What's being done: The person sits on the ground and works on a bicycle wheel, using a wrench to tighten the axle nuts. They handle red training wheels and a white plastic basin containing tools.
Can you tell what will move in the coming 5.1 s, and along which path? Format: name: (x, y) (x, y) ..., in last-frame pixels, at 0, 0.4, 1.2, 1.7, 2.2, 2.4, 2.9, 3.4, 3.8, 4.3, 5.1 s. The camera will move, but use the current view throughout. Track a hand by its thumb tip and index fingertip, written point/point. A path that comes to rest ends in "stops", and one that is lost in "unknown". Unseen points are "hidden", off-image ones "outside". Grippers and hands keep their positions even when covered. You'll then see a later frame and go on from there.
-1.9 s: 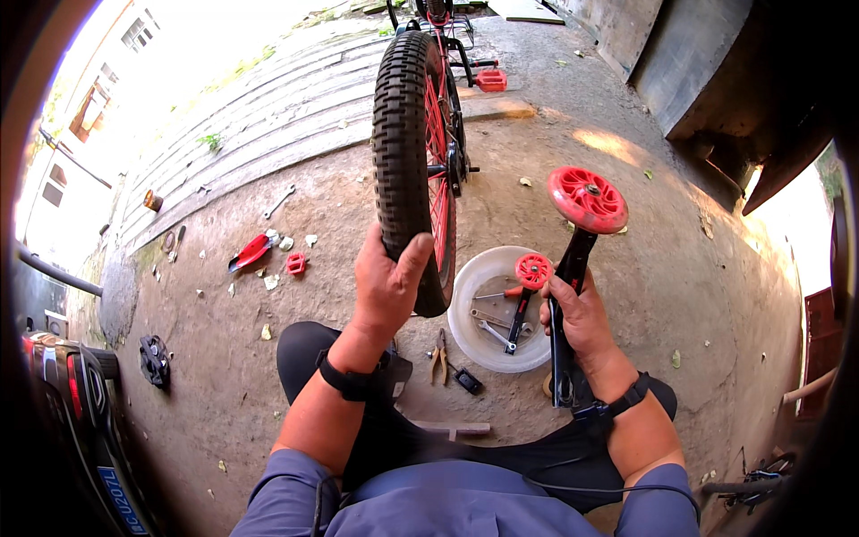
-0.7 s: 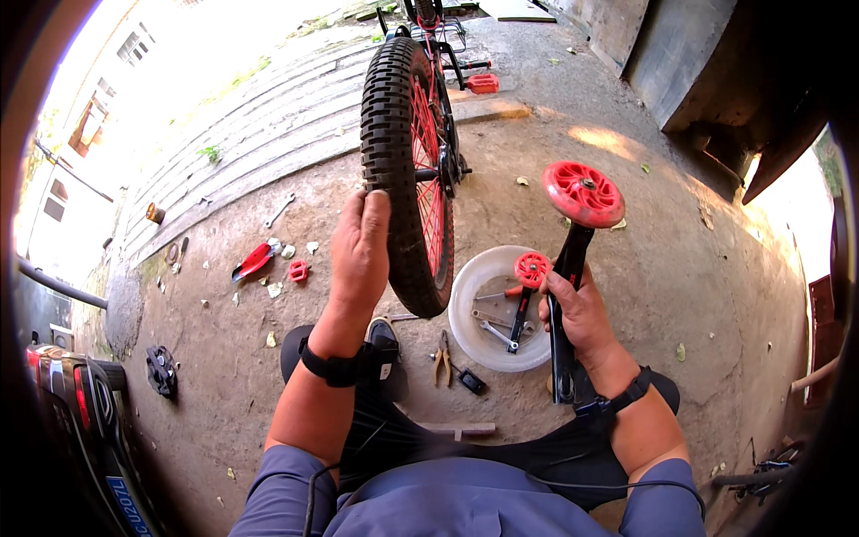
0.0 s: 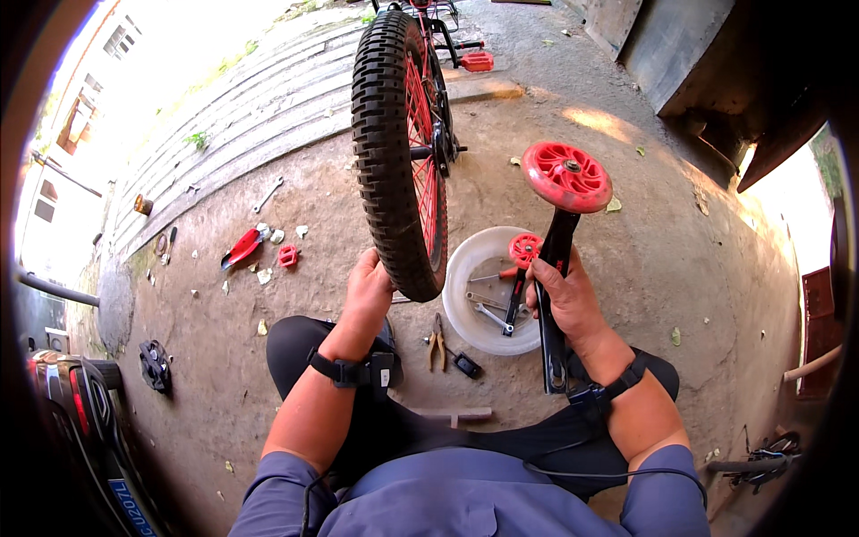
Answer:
red training wheel with black bracket: (560, 238) (559, 237) (558, 235) (557, 235) (557, 235) (557, 235) (556, 235) (556, 235) (552, 237) (547, 247) (520, 277)
left hand: (398, 250)/(405, 250) (401, 256)/(403, 243) (398, 253)/(401, 241) (397, 252)/(401, 239) (397, 250)/(400, 239) (397, 249)/(400, 240) (394, 249)/(399, 242) (393, 248)/(397, 243) (391, 245)/(396, 243) (351, 239)/(360, 230) (274, 251)/(279, 186)
right hand: (533, 265)/(539, 254) (534, 264)/(539, 254) (532, 263)/(537, 254) (533, 262)/(537, 252) (531, 262)/(537, 252) (531, 262)/(536, 252) (532, 262)/(535, 251) (531, 262)/(535, 251) (525, 264)/(532, 255) (518, 280)/(522, 261) (502, 311)/(495, 284)

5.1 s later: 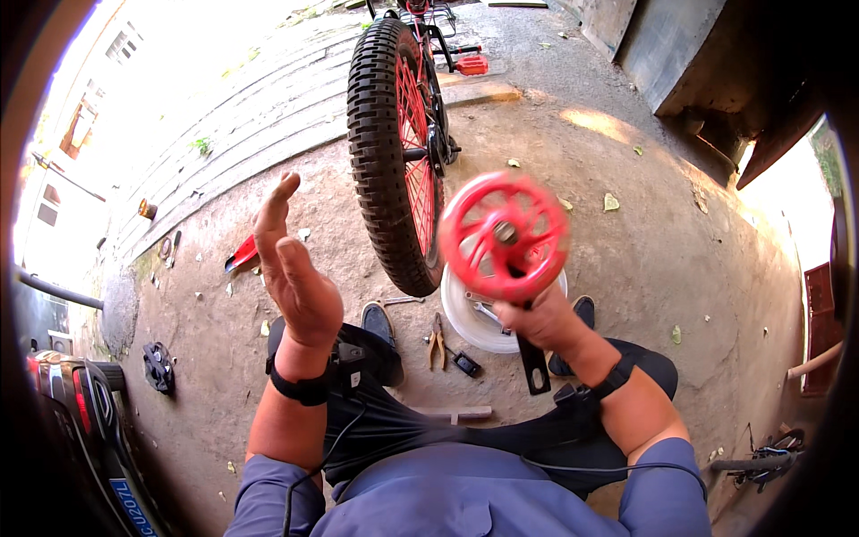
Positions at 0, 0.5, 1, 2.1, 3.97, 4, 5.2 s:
red training wheel with black bracket: (513, 271) (594, 217) (518, 279) (504, 302) (566, 265) stops
left hand: (275, 242)/(280, 184) (277, 227)/(283, 210) (272, 228)/(282, 215) (265, 225)/(281, 214) (278, 229)/(294, 217) (276, 229)/(294, 216) (252, 237)/(273, 222)
right hand: (496, 305)/(489, 278) (565, 236)/(575, 226) (515, 302)/(527, 294) (502, 329)/(510, 322) (566, 288)/(570, 293) (565, 288)/(570, 293) (523, 304)/(535, 302)

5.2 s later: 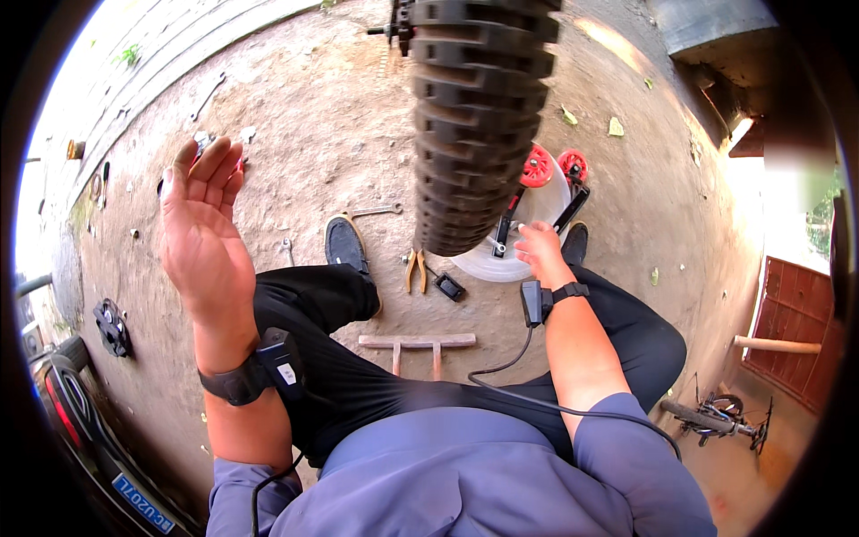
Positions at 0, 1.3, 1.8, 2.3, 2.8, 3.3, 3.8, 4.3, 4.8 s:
small silver wrench: hidden (277, 309) (277, 309) (282, 306) (280, 301) (249, 285) (216, 195) (203, 146) (225, 128)
left hand: (168, 179)/(200, 141) (257, 272)/(255, 269) (290, 322)/(285, 317) (284, 310)/(275, 303) (279, 308)/(274, 303) (259, 282)/(257, 282) (194, 209)/(197, 213) (168, 160)/(177, 153) (195, 136)/(205, 130)
right hand: (521, 226)/(530, 223) (506, 246)/(508, 245) (493, 241)/(497, 237) (501, 246)/(506, 242) (504, 251)/(509, 250) (499, 235)/(503, 234) (490, 232)/(493, 229) (490, 242)/(488, 241) (488, 243)/(483, 243)

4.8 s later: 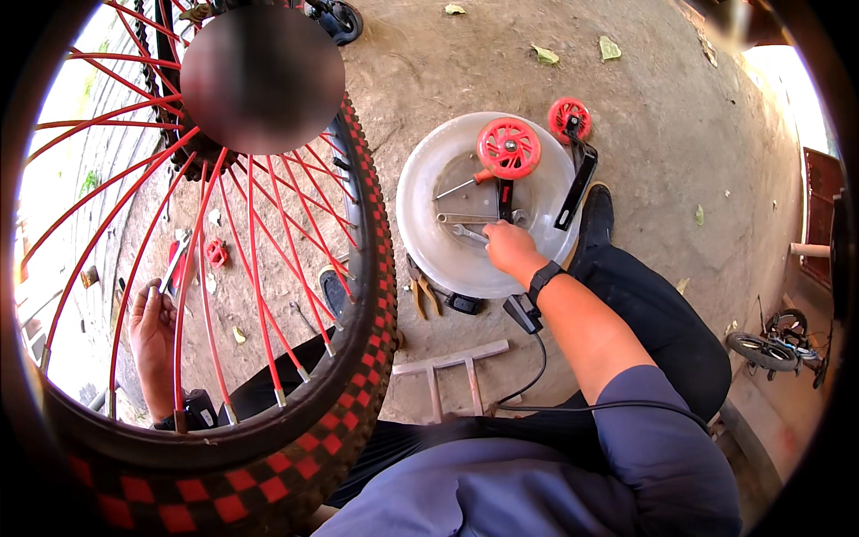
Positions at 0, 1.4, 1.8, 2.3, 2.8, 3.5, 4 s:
small silver wrench: (172, 267) (173, 252) (182, 251) (173, 261) (128, 240) (135, 135) (183, 69)
black folding hex key multi-tool: (464, 303) (453, 305) (463, 303) (468, 298) (480, 337) (697, 153) hidden
left hand: (152, 292)/(158, 279) (158, 273)/(161, 258) (162, 274)/(168, 264) (160, 282)/(162, 273) (110, 279)/(118, 261) (125, 158)/(144, 145) (175, 85)/(197, 66)
right hand: (494, 240)/(490, 239) (466, 327)/(454, 316) (463, 317)/(462, 313) (465, 308)/(468, 299) (478, 349)/(454, 316) (755, 138)/(649, 6) outside

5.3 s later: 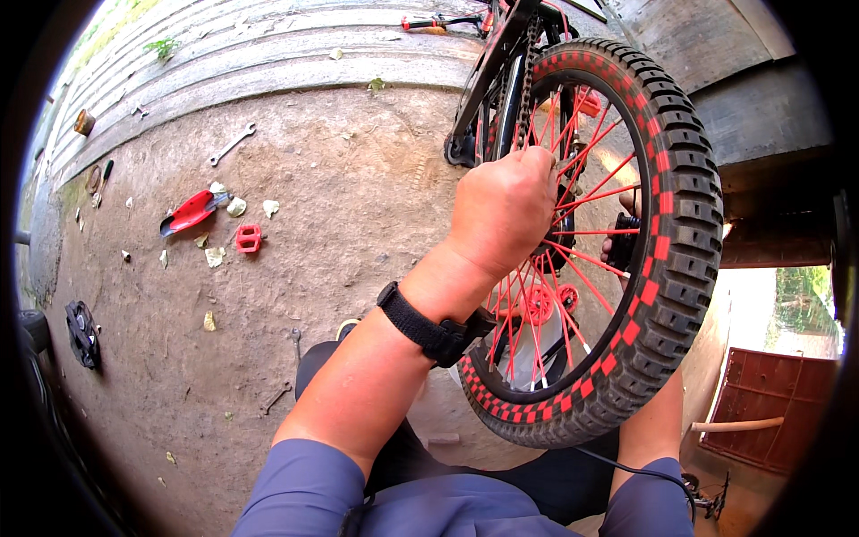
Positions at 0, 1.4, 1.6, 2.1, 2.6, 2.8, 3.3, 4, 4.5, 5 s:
small silver wrench: hidden (536, 152) (536, 155) (534, 162) (537, 167) (529, 170) (529, 166) (531, 160) stops
black folding hex key multi-tool: (623, 242) (622, 247) (622, 247) (617, 241) (608, 235) (603, 220) (591, 188) (594, 181) (599, 184) (593, 170)
left hand: (552, 173)/(545, 167) (523, 143)/(518, 143) (521, 147)/(516, 146) (526, 161)/(508, 159) (523, 169)/(502, 166) (511, 169)/(495, 171) (500, 158)/(514, 158) (505, 166)/(493, 175) unknown
right hand: (647, 237)/(624, 229) (638, 216)/(618, 213) (638, 218)/(617, 214) (635, 220)/(617, 216) (620, 206)/(600, 202) (604, 198)/(583, 192) (584, 189)/(577, 170) (586, 178)/(580, 172) (593, 183)/(591, 177) (588, 169)/(585, 164)

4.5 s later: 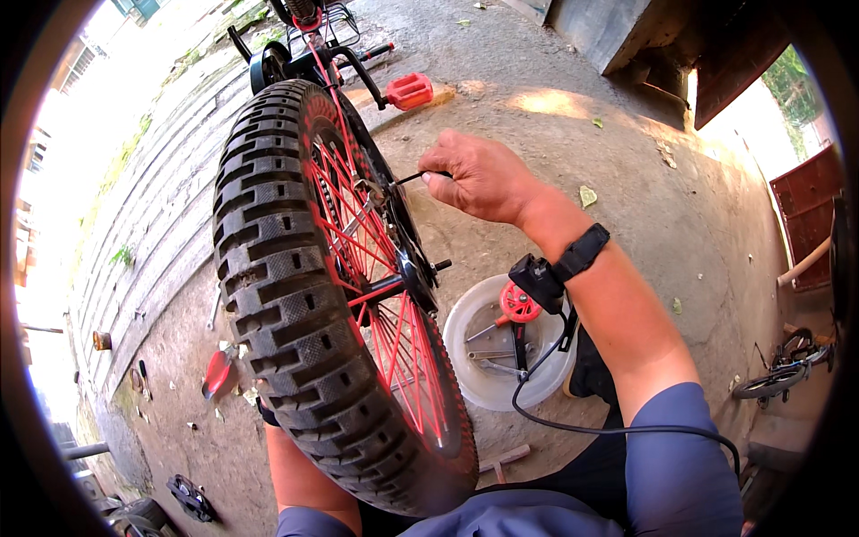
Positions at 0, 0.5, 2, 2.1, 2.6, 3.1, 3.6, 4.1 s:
black folding hex key multi-tool: (443, 175) (423, 169) (460, 189) (460, 180) (459, 182) (448, 189) (442, 182) (441, 180)
right hand: (429, 182)/(432, 173) (412, 175)/(413, 168) (406, 170)/(424, 193) (403, 168)/(427, 188) (422, 163)/(417, 170) (428, 157)/(407, 154) (426, 143)/(403, 149) (449, 163)/(413, 145)

